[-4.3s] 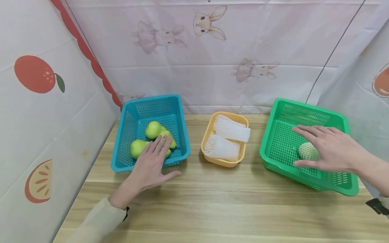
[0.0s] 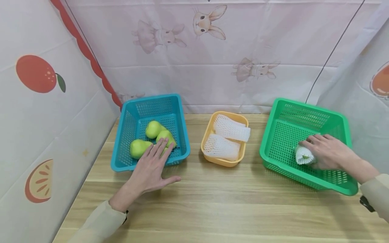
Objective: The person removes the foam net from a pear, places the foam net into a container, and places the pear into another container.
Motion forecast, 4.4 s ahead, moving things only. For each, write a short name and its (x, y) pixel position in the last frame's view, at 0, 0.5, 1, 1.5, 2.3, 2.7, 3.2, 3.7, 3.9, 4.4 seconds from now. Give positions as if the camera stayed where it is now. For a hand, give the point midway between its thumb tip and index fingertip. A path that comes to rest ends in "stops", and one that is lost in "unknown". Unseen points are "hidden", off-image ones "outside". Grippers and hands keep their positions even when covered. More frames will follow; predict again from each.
green pear: (303, 153) (308, 147) (304, 143) (296, 141) (278, 144) (267, 148) (250, 161) (235, 173) (232, 177) (222, 188)
white foam net: (305, 155) (308, 149) (303, 146) (296, 146) (280, 150) (272, 155) (256, 169) (241, 180) (237, 184) (226, 195)
right hand: (301, 156) (306, 149) (302, 147) (295, 146) (278, 149) (269, 150) (247, 158) (233, 175) (229, 178) (221, 190)

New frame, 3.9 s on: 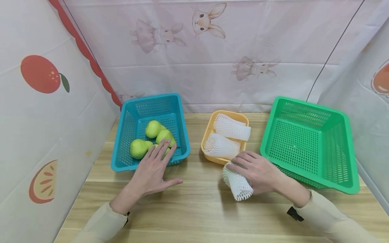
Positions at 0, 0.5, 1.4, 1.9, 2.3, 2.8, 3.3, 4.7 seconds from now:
green pear: (232, 177) (222, 188) (221, 189) (221, 189) (222, 183) (219, 175) (215, 171) (211, 175)
white foam net: (238, 184) (227, 195) (226, 193) (227, 194) (230, 188) (228, 181) (224, 177) (221, 180)
right hand: (229, 178) (221, 190) (220, 191) (221, 192) (222, 186) (218, 172) (215, 165) (211, 167)

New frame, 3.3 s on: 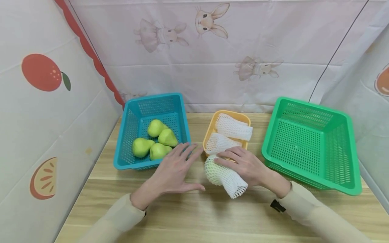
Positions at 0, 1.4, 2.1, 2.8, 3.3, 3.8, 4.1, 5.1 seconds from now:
green pear: (216, 171) (213, 174) (211, 170) (207, 163) (209, 164) (211, 165) (213, 167) (216, 166)
white foam net: (226, 177) (223, 180) (220, 175) (216, 168) stops
left hand: (201, 168) (211, 171) (206, 169) (201, 164) (202, 164) stops
right hand: (217, 164) (213, 166) (217, 171) (222, 169) (214, 164) (209, 161) (208, 163) (212, 164)

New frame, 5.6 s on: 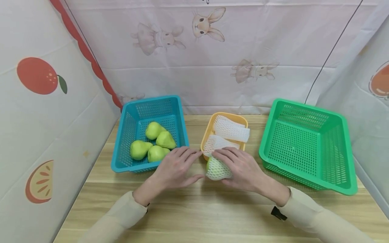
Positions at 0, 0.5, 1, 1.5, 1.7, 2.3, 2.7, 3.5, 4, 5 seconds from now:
green pear: (217, 168) (218, 169) (216, 169) (214, 170) (213, 170) (212, 170) (209, 168) (203, 165) (195, 165) (189, 166)
white foam net: (219, 169) (219, 169) (218, 171) (217, 172) (217, 172) (216, 172) (218, 169) (226, 166) (233, 156) (229, 137)
left hand: (200, 165) (203, 165) (205, 168) (206, 168) (207, 169) (206, 170) (203, 168) (196, 167) (188, 167) (181, 168)
right hand: (213, 167) (213, 168) (211, 169) (211, 169) (210, 169) (210, 169) (213, 166) (222, 164) (230, 156) (222, 128)

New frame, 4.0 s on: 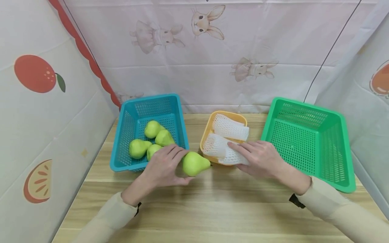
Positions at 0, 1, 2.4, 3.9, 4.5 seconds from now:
green pear: (194, 164) (189, 165) (185, 164) (162, 141) (165, 143)
white foam net: (233, 155) (228, 136) stops
left hand: (187, 166) (181, 167) (178, 165) (156, 144) (161, 144)
right hand: (229, 155) (221, 127) (224, 129) (237, 154) (237, 159)

